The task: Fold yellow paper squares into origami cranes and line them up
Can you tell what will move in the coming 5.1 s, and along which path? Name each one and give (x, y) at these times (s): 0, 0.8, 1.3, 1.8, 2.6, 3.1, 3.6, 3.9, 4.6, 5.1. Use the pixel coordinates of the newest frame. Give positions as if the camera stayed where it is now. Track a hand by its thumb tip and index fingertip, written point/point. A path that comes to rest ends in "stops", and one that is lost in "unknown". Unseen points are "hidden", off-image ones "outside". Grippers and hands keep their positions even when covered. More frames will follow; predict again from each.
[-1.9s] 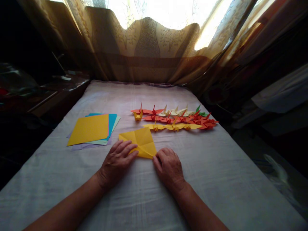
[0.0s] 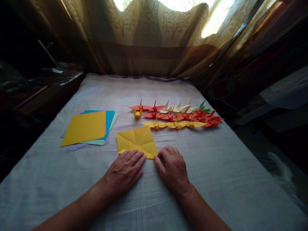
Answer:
creased yellow origami paper: (137, 142) (137, 142) (137, 142) (137, 143) (136, 143) (136, 143) (136, 143) (137, 144) (138, 147) (142, 152)
left hand: (142, 169)/(146, 158) (144, 170)/(149, 160) (145, 171)/(149, 160) (128, 177)/(136, 158) (104, 197)/(113, 179) unknown
right hand: (156, 156)/(159, 159) (163, 156)/(161, 156) (155, 156)/(156, 153) (155, 156)/(156, 153) (155, 155)/(156, 153) (155, 155)/(155, 153) (156, 156)/(155, 146) (158, 155)/(154, 152) (152, 149)/(148, 149) (151, 163)/(148, 163)

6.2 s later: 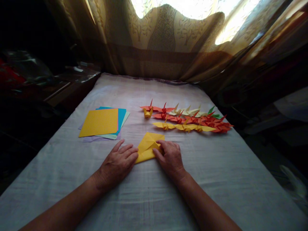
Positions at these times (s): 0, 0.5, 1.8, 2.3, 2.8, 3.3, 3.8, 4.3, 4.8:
left hand: (134, 160)/(138, 158) (138, 160)/(142, 157) (140, 169)/(147, 154) (126, 159)/(122, 165) (129, 163)/(130, 162) (130, 165)/(136, 161) (130, 166)/(139, 164) (128, 165)/(138, 163) (126, 164)/(138, 164)
right hand: (156, 148)/(156, 143) (156, 148)/(157, 143) (156, 148)/(152, 144) (154, 150)/(153, 145) (154, 150)/(153, 145) (154, 150)/(153, 144) (150, 153)/(153, 144) (150, 156)/(153, 143) (165, 151)/(160, 139)

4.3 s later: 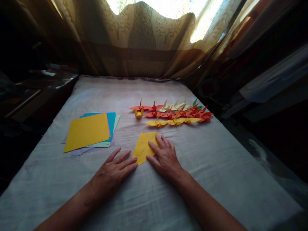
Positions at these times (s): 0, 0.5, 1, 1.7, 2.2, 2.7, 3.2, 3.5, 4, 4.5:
left hand: (127, 171)/(137, 166) (125, 170)/(137, 167) (127, 187)/(139, 169) (125, 191)/(137, 169) (123, 192)/(132, 175) unknown
right hand: (147, 156)/(148, 143) (161, 148)/(155, 137) (142, 178)/(138, 155) (146, 172)/(144, 151) (147, 171)/(144, 151) (146, 171)/(144, 151) (139, 166)/(137, 150) (135, 161)/(133, 144) (134, 170)/(131, 150) (155, 152)/(153, 141)

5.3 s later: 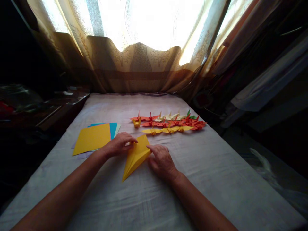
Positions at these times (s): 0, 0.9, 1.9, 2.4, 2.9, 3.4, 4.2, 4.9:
creased yellow origami paper: (137, 154) (133, 153) (128, 159) (131, 156) (134, 159) (135, 159) (135, 153) (134, 152)
left hand: (133, 146)/(135, 145) (121, 162)/(125, 163) (137, 184)/(141, 175) (136, 157)/(140, 155) (128, 187)/(133, 161) (128, 187)/(134, 162) (126, 162)/(128, 157) (138, 177)/(141, 168)
right hand: (151, 157)/(146, 148) (153, 153)/(148, 154) (141, 151)/(137, 149) (144, 171)/(140, 163) (150, 165)/(148, 163) (152, 165)/(151, 167) (153, 164)/(153, 167) (152, 161)/(155, 167)

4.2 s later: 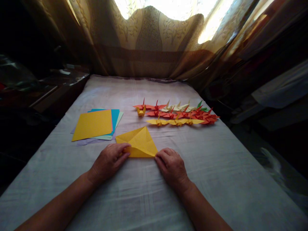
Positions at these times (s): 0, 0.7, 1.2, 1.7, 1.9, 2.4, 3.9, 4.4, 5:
left hand: (128, 152)/(130, 147) (140, 168)/(144, 159) (140, 170)/(145, 158) (140, 169)/(145, 158) (140, 168)/(145, 158) (140, 169)/(144, 158) (145, 171)/(148, 157) (144, 172)/(147, 158) (128, 174)/(136, 158)
right hand: (156, 156)/(156, 159) (156, 153)/(158, 159) (155, 154)/(158, 159) (159, 154)/(157, 156) (159, 154)/(157, 156) (157, 154)/(157, 157) (155, 152)/(158, 153) stops

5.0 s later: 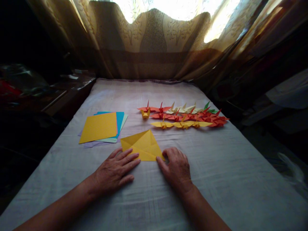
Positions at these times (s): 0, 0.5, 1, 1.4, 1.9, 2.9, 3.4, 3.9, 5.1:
creased yellow origami paper: (142, 146) (142, 146) (142, 148) (144, 145) (147, 148) (145, 153) (144, 152) stops
left hand: (133, 178)/(140, 162) (120, 176)/(128, 161) (132, 165)/(133, 155) (135, 156)/(139, 147) (133, 149)/(135, 153) (133, 167)/(137, 151) (132, 171)/(134, 170) (131, 175)/(140, 168) (145, 197)/(148, 171)
right hand: (160, 156)/(163, 157) (160, 157)/(163, 157) (161, 156)/(161, 159) (162, 159)/(158, 159) (160, 144)/(153, 142) (160, 162)/(160, 164) (153, 152)/(158, 157) (152, 151)/(157, 156) (154, 148)/(156, 146)

